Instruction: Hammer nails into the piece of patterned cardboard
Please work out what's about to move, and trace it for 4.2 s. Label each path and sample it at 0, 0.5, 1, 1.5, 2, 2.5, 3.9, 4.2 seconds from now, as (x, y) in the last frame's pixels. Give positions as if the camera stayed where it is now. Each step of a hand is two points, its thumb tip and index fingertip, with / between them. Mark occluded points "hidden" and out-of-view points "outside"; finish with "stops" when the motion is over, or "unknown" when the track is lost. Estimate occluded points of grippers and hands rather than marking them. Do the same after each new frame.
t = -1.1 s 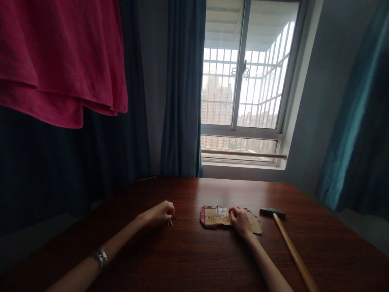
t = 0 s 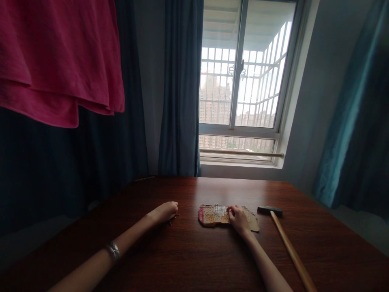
small steel nail: hidden (202, 200) (222, 202) (225, 201) (224, 204) (221, 206) stops
left hand: (176, 214)/(172, 218) (202, 201)/(202, 202) (221, 202)/(222, 204) (210, 193)/(211, 191) (212, 209)/(216, 198) (213, 209)/(217, 199) (222, 207)/(222, 206) (221, 207)/(221, 205)
right hand: (231, 211)/(228, 211) (226, 208)/(222, 206) (223, 204)/(220, 201) (225, 205)/(223, 203) (225, 205)/(222, 205) (222, 205)/(219, 205) (222, 208)/(219, 207) (222, 208)/(219, 209)

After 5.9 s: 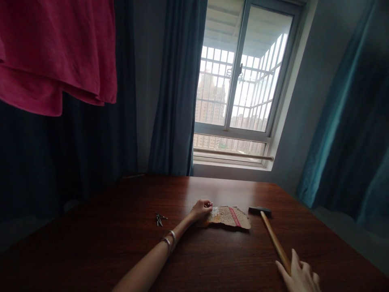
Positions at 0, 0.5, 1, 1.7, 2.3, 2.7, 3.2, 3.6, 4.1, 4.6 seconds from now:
wooden-handled hammer: (275, 240) (275, 240) (259, 232) (232, 218) (229, 221) (228, 220) (227, 223) (228, 223) (230, 225) (227, 221)
right hand: (282, 264)/(288, 255) (283, 259)/(286, 262) unknown

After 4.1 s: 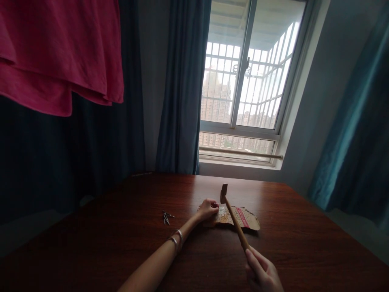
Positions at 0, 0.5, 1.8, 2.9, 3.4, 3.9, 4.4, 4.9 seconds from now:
wooden-handled hammer: (238, 227) (235, 222) (233, 227) (286, 240) stops
right hand: (246, 251)/(240, 248) (245, 248)/(237, 245) (243, 250)/(237, 248) (293, 260)/(294, 255) (298, 262)/(296, 257) (297, 264)/(299, 256) (239, 209)/(235, 208) (234, 212)/(230, 210)

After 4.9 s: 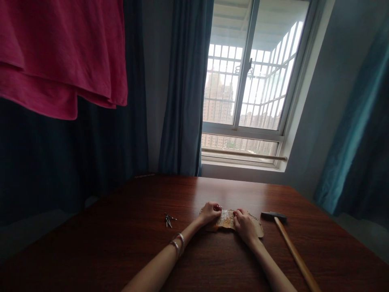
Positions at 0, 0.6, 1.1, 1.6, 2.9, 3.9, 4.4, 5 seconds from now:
small steel nail: hidden hidden hidden hidden (217, 206) (233, 210) (232, 211) (227, 211)
left hand: (221, 212)/(222, 211) (206, 205)/(207, 203) (170, 220)/(166, 224) (170, 220)/(169, 218) (218, 207)/(217, 209) (224, 203)/(226, 203) (217, 214)/(222, 205) (218, 213)/(223, 210)
right hand: (237, 216)/(233, 214) (237, 216)/(234, 215) (237, 216)/(235, 216) (238, 217)/(234, 216) (233, 215)/(229, 214) (232, 212)/(231, 212) (233, 211)/(230, 211) (229, 211)/(226, 210)

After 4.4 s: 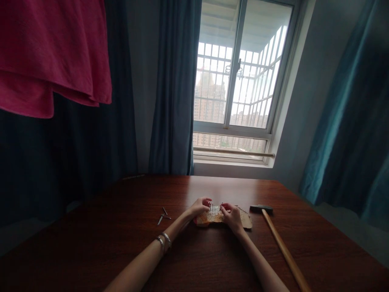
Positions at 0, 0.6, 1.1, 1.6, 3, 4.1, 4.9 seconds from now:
wooden-handled hammer: (277, 238) (277, 238) (277, 238) (277, 238) (277, 238) hidden (234, 220)
left hand: (208, 211)/(213, 201) (208, 210)/(213, 206) (212, 209)/(214, 204) (217, 207)/(217, 206) stops
right hand: (222, 206)/(220, 207) (219, 206)/(216, 206) (218, 209)/(215, 210) (218, 209)/(216, 212) (272, 232)/(282, 238) unknown

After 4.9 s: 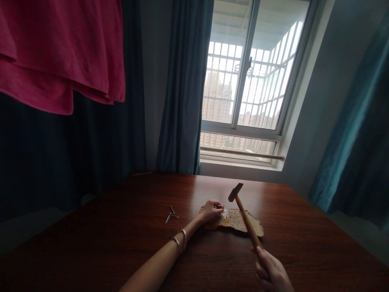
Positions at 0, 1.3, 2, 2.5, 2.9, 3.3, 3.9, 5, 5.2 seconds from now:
wooden-handled hammer: (249, 226) (244, 229) (245, 229) (244, 230) (247, 231) (243, 228) (245, 229) (245, 227) (242, 231)
right hand: (257, 247)/(252, 254) (257, 257)/(249, 245) (258, 256)/(249, 245) (258, 257)/(250, 246) (260, 258)/(253, 247) (257, 257)/(248, 245) stops

